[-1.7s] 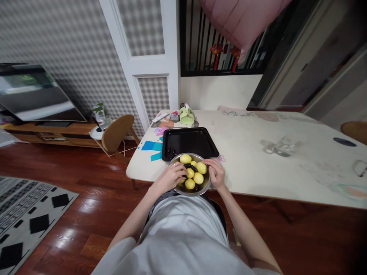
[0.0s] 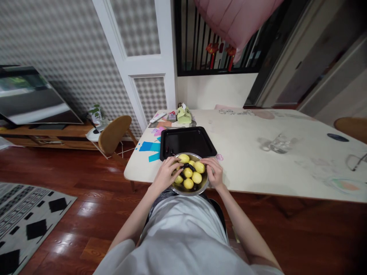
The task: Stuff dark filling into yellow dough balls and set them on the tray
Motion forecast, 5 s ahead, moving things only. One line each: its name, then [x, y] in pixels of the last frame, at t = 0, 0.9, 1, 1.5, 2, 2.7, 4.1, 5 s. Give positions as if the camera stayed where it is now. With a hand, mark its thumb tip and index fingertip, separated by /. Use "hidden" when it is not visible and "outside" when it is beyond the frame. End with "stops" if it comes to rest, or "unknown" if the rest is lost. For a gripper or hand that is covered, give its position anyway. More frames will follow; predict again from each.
dark oblong grape: [195, 187] [195, 187] [195, 187] [194, 187] [192, 176] stops
left hand: [182, 169]/[184, 166] [197, 187]/[200, 187] [196, 188]/[199, 188] [195, 189]/[198, 190] [195, 179]/[197, 177] [192, 180]/[192, 180] [177, 158]/[183, 157] [170, 153]/[174, 152]

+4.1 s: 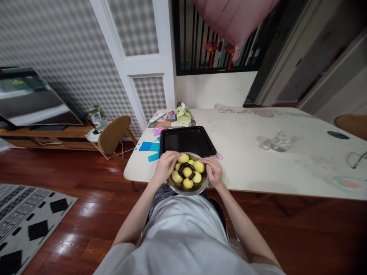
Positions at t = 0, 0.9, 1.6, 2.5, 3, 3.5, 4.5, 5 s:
dark oblong grape: hidden [170, 151] [171, 159] [176, 163] [182, 170] [184, 174] stops
left hand: [177, 158]/[182, 157] [170, 153]/[173, 152] [176, 159]/[175, 159] [179, 166]/[180, 164] [187, 173]/[187, 171] [190, 180]/[190, 175] [185, 181]/[192, 175] [168, 151]/[173, 149]

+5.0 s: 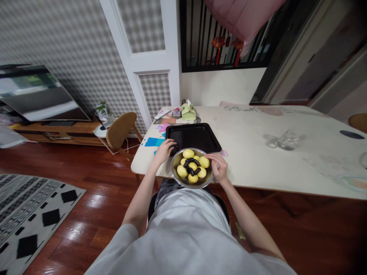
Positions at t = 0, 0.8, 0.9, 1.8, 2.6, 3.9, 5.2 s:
dark oblong grape: [174, 146] [175, 145] [174, 145] [190, 161] [190, 161] hidden hidden
dark oblong grape: hidden hidden hidden [177, 147] [177, 146] [192, 164] [192, 162]
left hand: [173, 148]/[178, 145] [178, 147]/[179, 146] [178, 146]/[179, 145] [193, 163]/[196, 161] [178, 148]/[180, 146] [193, 164]/[196, 163] [173, 154]/[176, 151]

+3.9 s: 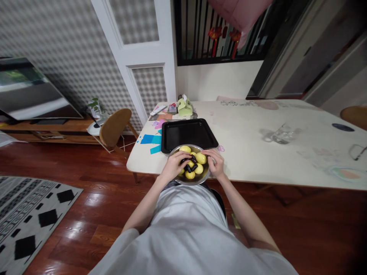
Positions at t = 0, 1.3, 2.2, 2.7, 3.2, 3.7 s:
dark oblong grape: hidden hidden [164, 148] [189, 163] stops
left hand: [190, 160]/[193, 158] [169, 150]/[172, 148] [165, 146]/[168, 145] [193, 164]/[198, 159] [186, 157]/[189, 153] [171, 147]/[172, 146]

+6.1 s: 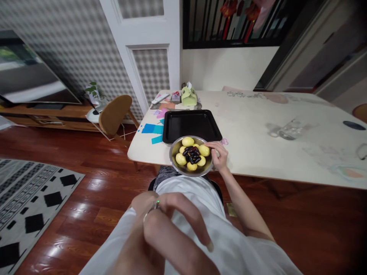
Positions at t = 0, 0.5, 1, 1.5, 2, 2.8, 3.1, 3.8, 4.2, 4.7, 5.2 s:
handful of dark grapes: [192, 155] [194, 156] [195, 156] [196, 156] [196, 157] [194, 158] [194, 156] [184, 142] [174, 130] [175, 132] [174, 134]

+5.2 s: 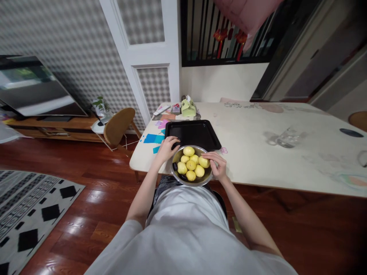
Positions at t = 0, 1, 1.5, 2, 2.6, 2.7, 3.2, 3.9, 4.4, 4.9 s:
steel bowl of yellow balls: [192, 166] [191, 166] [192, 166] [192, 166] [192, 166] [192, 165] [192, 166] [191, 165] [192, 166] [199, 157]
dark oblong grape: [175, 166] [172, 150] [170, 148] [168, 148] hidden hidden hidden hidden hidden hidden
dark oblong grape: [183, 177] [183, 177] [183, 177] [183, 177] [183, 177] [183, 177] [183, 175] [169, 143] hidden hidden
left hand: [179, 146]/[181, 144] [176, 153]/[175, 151] [173, 147]/[173, 147] [171, 148]/[172, 145] [182, 178]/[185, 175] [181, 178]/[185, 176] [181, 177]/[186, 177] [169, 145]/[172, 145] [198, 172]/[198, 149] [209, 166]/[204, 143]
right hand: [210, 160]/[202, 159] [210, 160]/[202, 159] [210, 160]/[202, 159] [210, 160]/[202, 159] [210, 160]/[202, 159] [210, 160]/[202, 159] [210, 160]/[202, 159] [210, 159]/[203, 157] [210, 165]/[207, 158] [215, 150]/[217, 151]

